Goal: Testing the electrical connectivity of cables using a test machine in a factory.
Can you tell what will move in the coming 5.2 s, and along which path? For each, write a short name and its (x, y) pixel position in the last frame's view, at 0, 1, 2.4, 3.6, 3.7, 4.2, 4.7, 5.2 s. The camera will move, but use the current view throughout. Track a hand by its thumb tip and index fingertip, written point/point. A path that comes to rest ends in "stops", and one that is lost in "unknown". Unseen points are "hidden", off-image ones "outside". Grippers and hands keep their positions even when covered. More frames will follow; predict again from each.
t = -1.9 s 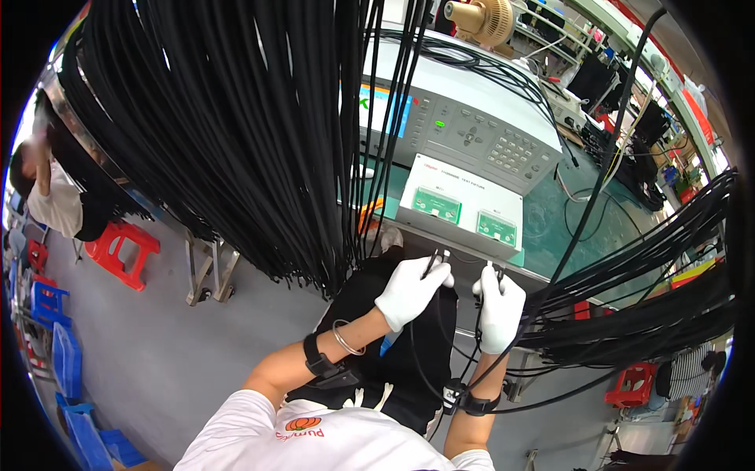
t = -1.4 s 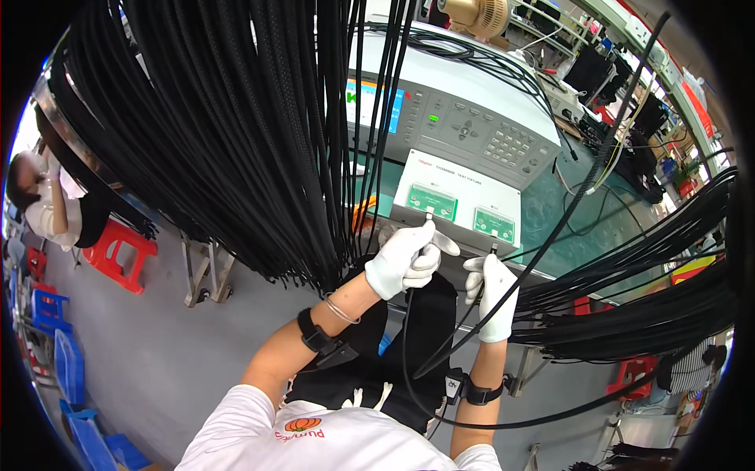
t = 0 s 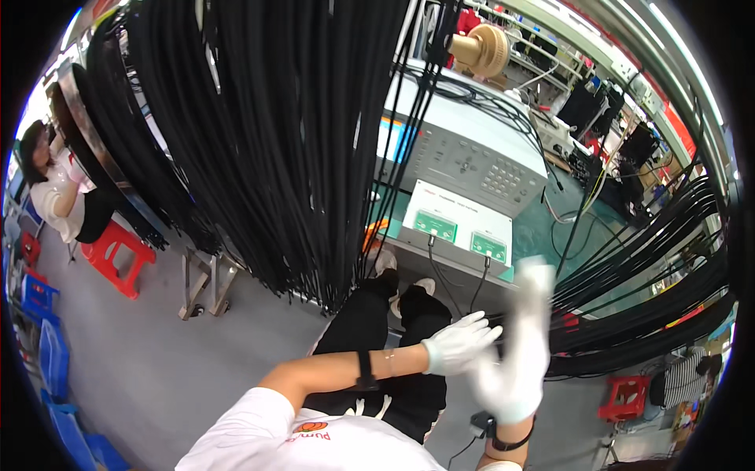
black braided cable: (481, 285) (481, 285) (481, 285) (475, 312) (475, 313) hidden hidden hidden
black braided cable: hidden (524, 195) (561, 308) (546, 261) (550, 273) (511, 235) (555, 317) (569, 337)
left hand: (474, 364)/(498, 330) (428, 317)/(453, 276) (396, 345)/(390, 362) (434, 242)/(435, 261) (437, 249)/(436, 268) (428, 245)/(439, 273) (430, 235)/(443, 266) (429, 233)/(442, 262)
right hand: (518, 327)/(546, 283) (533, 214)/(526, 183) (377, 326)/(375, 324) (487, 263)/(477, 278) (489, 265)/(480, 284) (491, 278)/(473, 284) (487, 271)/(459, 285) (489, 266)/(459, 280)

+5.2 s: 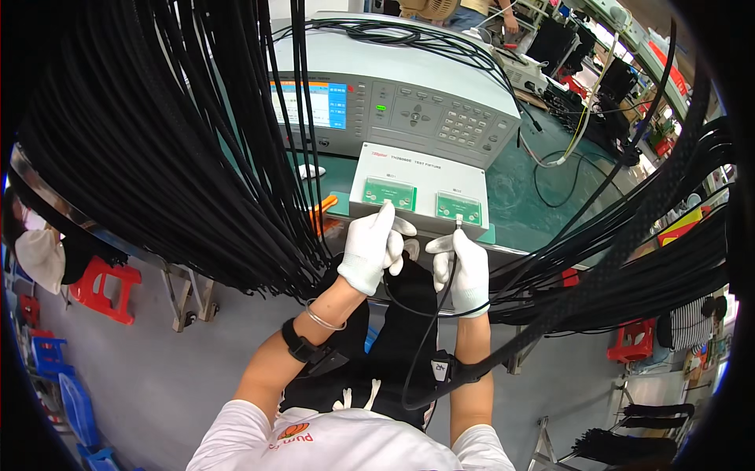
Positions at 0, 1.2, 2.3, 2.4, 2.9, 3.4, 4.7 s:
black braided cable: (566, 306) (442, 300) (442, 300) (442, 300) (442, 300) (453, 288) hidden
black braided cable: hidden (303, 37) (505, 247) (487, 246) (495, 227) (523, 199) (484, 200)
left hand: (386, 202)/(407, 232) (376, 308)/(391, 285) (362, 286)/(376, 287) (359, 287)/(373, 285) (364, 274)/(373, 259) (391, 217)/(399, 233) (391, 218)/(416, 246)
right hand: (464, 229)/(431, 250) outside (375, 371)/(354, 359) (386, 369)/(365, 351) (433, 270)/(422, 268) (462, 230)/(455, 239) (465, 240)/(444, 253)

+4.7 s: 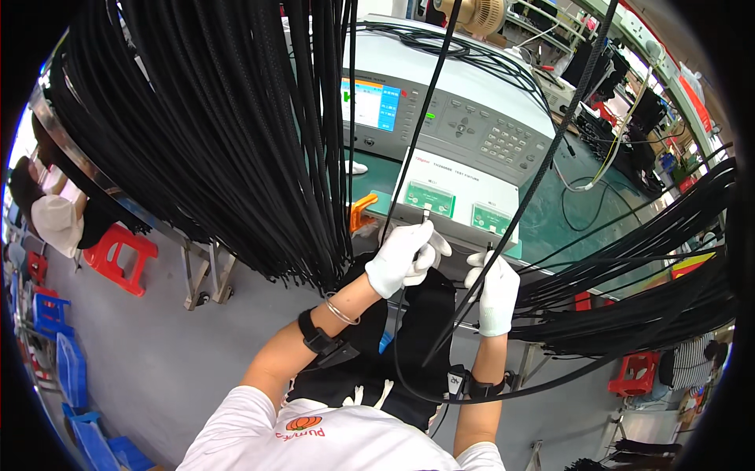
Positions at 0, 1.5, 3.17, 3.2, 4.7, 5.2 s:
black braided cable: (519, 214) (477, 278) (477, 278) (477, 278) (459, 304) (468, 313)
black braided cable: hidden hidden (568, 252) (570, 258) (612, 232) (596, 250)
left hand: (427, 223)/(447, 253) (477, 349)/(497, 314) (386, 289)/(396, 275) (386, 291)/(395, 270) (424, 219)/(429, 240) (432, 249)/(430, 258)
right hand: (493, 252)/(471, 263) (535, 333)/(551, 299) (408, 329)/(405, 312) (410, 319)/(410, 303) (489, 244)/(476, 255) (493, 266)/(481, 273)

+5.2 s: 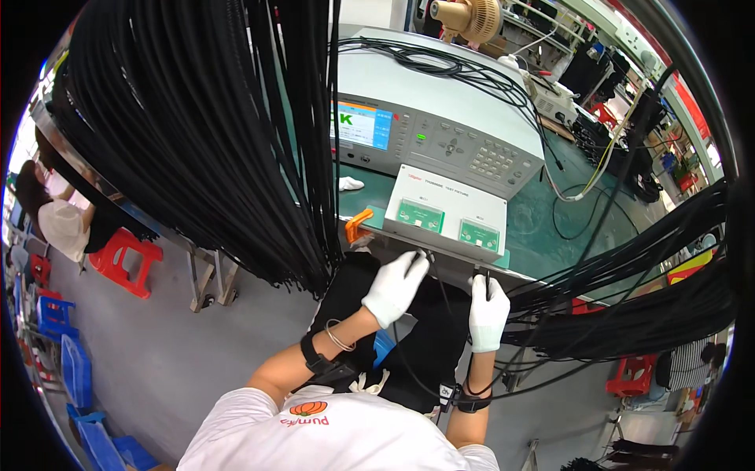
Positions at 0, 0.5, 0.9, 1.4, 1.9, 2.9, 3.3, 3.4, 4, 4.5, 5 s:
black braided cable: (584, 259) (602, 256) (609, 265) (610, 279) (591, 295) (498, 329) (363, 355) stops
bundle of black cables: (206, 135) (206, 135) (206, 135) (206, 135) (206, 135) (225, 106) (250, 116) (249, 112) (231, 158) stops
left hand: (424, 260)/(423, 267) (420, 235)/(425, 263) (419, 234)/(427, 263) (420, 230)/(428, 260) (451, 367)/(476, 331) (365, 307)/(385, 293) unknown
right hand: (482, 275)/(471, 281) (476, 262)/(455, 271) (475, 263)/(452, 271) (484, 257)/(457, 264) (582, 304)/(569, 295) outside outside outside (486, 81)/(511, 28) (377, 137)/(377, 111) (379, 247)/(393, 209)

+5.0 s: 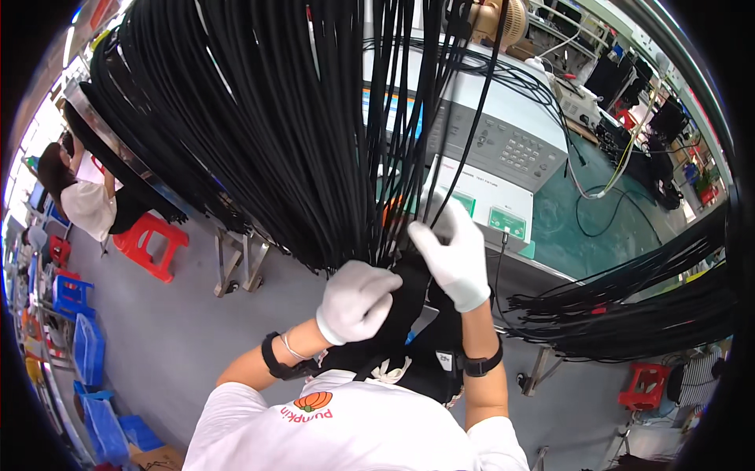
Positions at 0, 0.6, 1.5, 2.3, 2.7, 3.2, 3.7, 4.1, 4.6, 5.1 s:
black braided cable: (498, 271) (498, 271) (498, 271) (498, 271) (498, 271) (472, 304) hidden hidden hidden hidden
black braided cable: (470, 139) (503, 97) (532, 160) (579, 305) (574, 263) (571, 242) (557, 221) (587, 281) (583, 258) (572, 254)
left hand: (384, 292)/(398, 277) (432, 266)/(455, 232) (414, 283)/(428, 280) (434, 308)/(426, 327) (431, 232)/(439, 247) (456, 243)/(454, 262) (448, 223)/(462, 252) (451, 219)/(461, 249) (449, 220)/(460, 249) (448, 214)/(463, 245)
right hand: (415, 226)/(429, 192) (506, 19)/(493, 4) (470, 218)/(456, 210) (431, 288)/(422, 298) (482, 275)/(472, 285) (495, 261)/(488, 279) (505, 259)/(489, 268) (505, 254)/(483, 264) (501, 254)/(479, 265) (509, 252)/(485, 262)

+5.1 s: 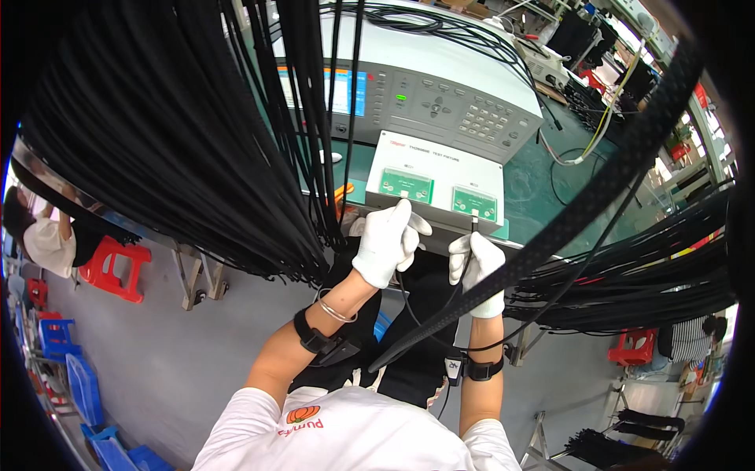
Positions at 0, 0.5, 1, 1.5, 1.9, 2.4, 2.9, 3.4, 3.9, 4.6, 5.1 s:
black braided cable: (554, 235) (538, 240) (465, 282) (465, 282) (465, 282) (465, 282) (465, 282) (465, 282) (465, 282) (465, 282) (467, 311)
black braided cable: hidden hidden hidden outside outside (517, 218) (542, 238) (558, 270) (543, 259) (543, 292) (580, 252)
left hand: (404, 199)/(425, 232) (399, 272)/(402, 244) (479, 333)/(502, 298) (460, 310)/(484, 281) (422, 308)/(440, 293) (409, 300)/(415, 257) (369, 262)/(384, 271) (395, 328)/(394, 344) (370, 277)/(385, 279) (357, 300)/(366, 317) (404, 194)/(412, 218)
right hand: (479, 234)/(452, 248) (478, 230)/(458, 240) (620, 274)/(650, 245) (663, 376)/(707, 356) (415, 9)/outside (454, 207)/(452, 175) (378, 356)/(359, 345) (385, 307)/(378, 311) (387, 323)/(386, 323) (390, 371)/(385, 351) (473, 229)/(468, 238)

